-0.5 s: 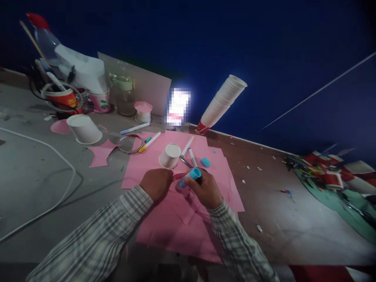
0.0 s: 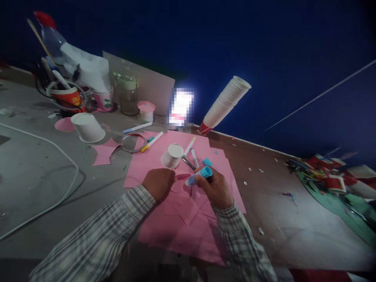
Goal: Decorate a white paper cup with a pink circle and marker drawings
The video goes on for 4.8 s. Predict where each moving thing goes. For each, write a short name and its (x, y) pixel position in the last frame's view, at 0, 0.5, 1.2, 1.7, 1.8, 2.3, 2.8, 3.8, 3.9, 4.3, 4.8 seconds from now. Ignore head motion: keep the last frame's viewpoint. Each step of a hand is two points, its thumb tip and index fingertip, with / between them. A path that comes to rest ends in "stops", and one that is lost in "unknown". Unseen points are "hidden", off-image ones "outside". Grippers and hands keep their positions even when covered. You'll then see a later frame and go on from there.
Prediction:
blue and white glue stick: (199, 176) (195, 177) (199, 190) (196, 193) (198, 192) (199, 186) (192, 182) stops
left hand: (174, 177)/(169, 182) (175, 178)/(170, 182) (174, 181)/(170, 185) (177, 185)/(173, 181) (179, 184)/(174, 178) (179, 177)/(169, 183) (172, 181)/(168, 185) stops
right hand: (193, 174)/(193, 176) (188, 178)/(191, 181) (199, 179)/(191, 182) (190, 188)/(187, 188) (191, 186)/(189, 185) (196, 178)/(190, 175) (185, 182)/(186, 178) (183, 181)/(185, 186) (187, 181)/(190, 187) (189, 178)/(189, 177) (186, 178)/(188, 178)

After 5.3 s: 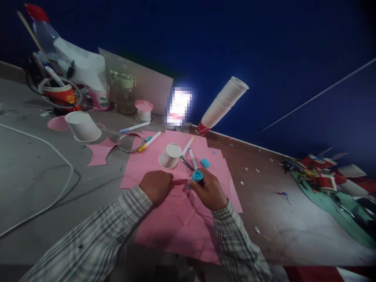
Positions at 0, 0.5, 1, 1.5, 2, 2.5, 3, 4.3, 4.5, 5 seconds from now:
blue and white glue stick: (194, 179) (190, 181) (191, 178) (194, 178) (203, 175) (189, 179) (218, 170) (222, 147) (220, 140) (215, 138)
left hand: (172, 184)/(168, 186) (172, 184)/(168, 187) (177, 182)/(168, 185) (172, 179)/(168, 185) (170, 180)/(166, 185) (175, 177)/(168, 184) (171, 181)/(167, 184) (178, 176)/(173, 187) stops
right hand: (188, 179)/(191, 182) (186, 178)/(188, 177) (184, 179)/(185, 179) (187, 178)/(189, 177) (198, 172)/(197, 173) (181, 180)/(182, 179) (225, 164)/(209, 165) (217, 146)/(220, 144) (214, 140)/(218, 141) (210, 140)/(213, 139)

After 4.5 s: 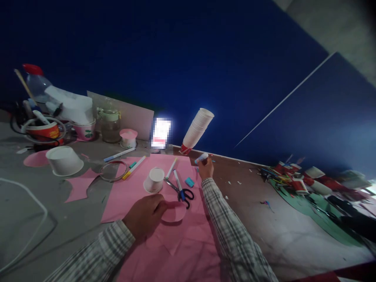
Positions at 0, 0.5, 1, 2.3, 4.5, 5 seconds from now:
pink paper circle: (173, 211) (173, 213) (171, 202) (170, 164) (153, 175) (154, 177)
left hand: (164, 201)/(158, 212) (165, 201)/(159, 211) (164, 197)/(158, 207) (154, 189)/(146, 172) unknown
right hand: (197, 160)/(201, 160) (194, 160)/(197, 158) (175, 196)/(176, 195) (178, 162)/(176, 168) (145, 180)/(143, 171) (155, 172)/(151, 164)

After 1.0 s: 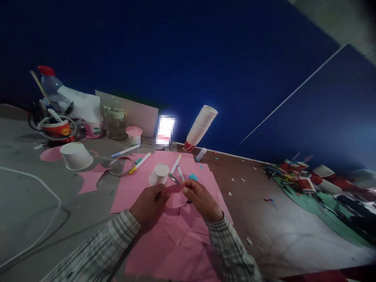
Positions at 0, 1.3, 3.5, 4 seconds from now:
pink paper circle: (175, 196) (174, 160) (158, 169) (159, 171)
left hand: (168, 190)/(163, 200) (159, 183)/(151, 167) unknown
right hand: (179, 190)/(180, 189) (182, 158)/(180, 163) (151, 174)/(149, 166) (159, 166)/(156, 159)

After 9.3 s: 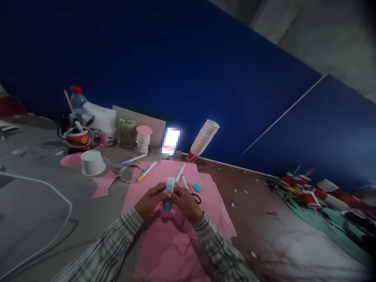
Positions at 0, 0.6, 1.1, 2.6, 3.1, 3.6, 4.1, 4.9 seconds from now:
blue and white glue stick: (169, 193) (164, 189) (165, 188) (166, 188) (166, 188) (166, 188) (162, 186) (169, 189)
blue glue stick cap: (197, 187) (197, 187) (197, 187) (197, 187) (197, 187) (197, 187) (197, 187) (176, 184)
left hand: (170, 190)/(175, 189) (164, 186)/(169, 183) (166, 187)/(167, 183) (171, 192)/(166, 184) (171, 192)/(165, 183) (172, 193)/(166, 185) (167, 186)/(166, 181) (169, 195)/(172, 188)
right hand: (163, 193)/(163, 197) (164, 202)/(164, 199) (163, 201)/(167, 196) (164, 201)/(164, 195) (164, 202)/(163, 197) (165, 199)/(165, 183) (200, 178)/(197, 176) (178, 186)/(168, 181)

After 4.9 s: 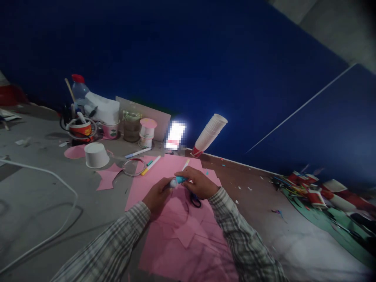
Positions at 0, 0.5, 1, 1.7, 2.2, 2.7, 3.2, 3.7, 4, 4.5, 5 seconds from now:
blue and white glue stick: (173, 184) (171, 186) (169, 186) (171, 150) (160, 148) stops
blue glue stick cap: (180, 179) (173, 183) (170, 184) (177, 145) (162, 142) stops
white paper cup: (96, 155) (96, 155) (96, 155) (96, 155) (96, 155) (96, 155) (96, 155) (107, 144) (192, 171) (174, 189) (169, 184)
left hand: (173, 190)/(176, 183) (172, 190)/(172, 189) (171, 190)/(171, 173) (159, 173)/(159, 174) (157, 173)/(159, 181) (155, 169)/(156, 167) unknown
right hand: (182, 182)/(172, 176) (176, 184)/(171, 184) (174, 185)/(171, 186) (169, 149)/(172, 150) (156, 145)/(160, 146) (167, 170)/(165, 167) (107, 158)/(109, 151) (108, 151)/(101, 132) (191, 170)/(194, 151) (197, 179)/(193, 171) (191, 188)/(192, 180)

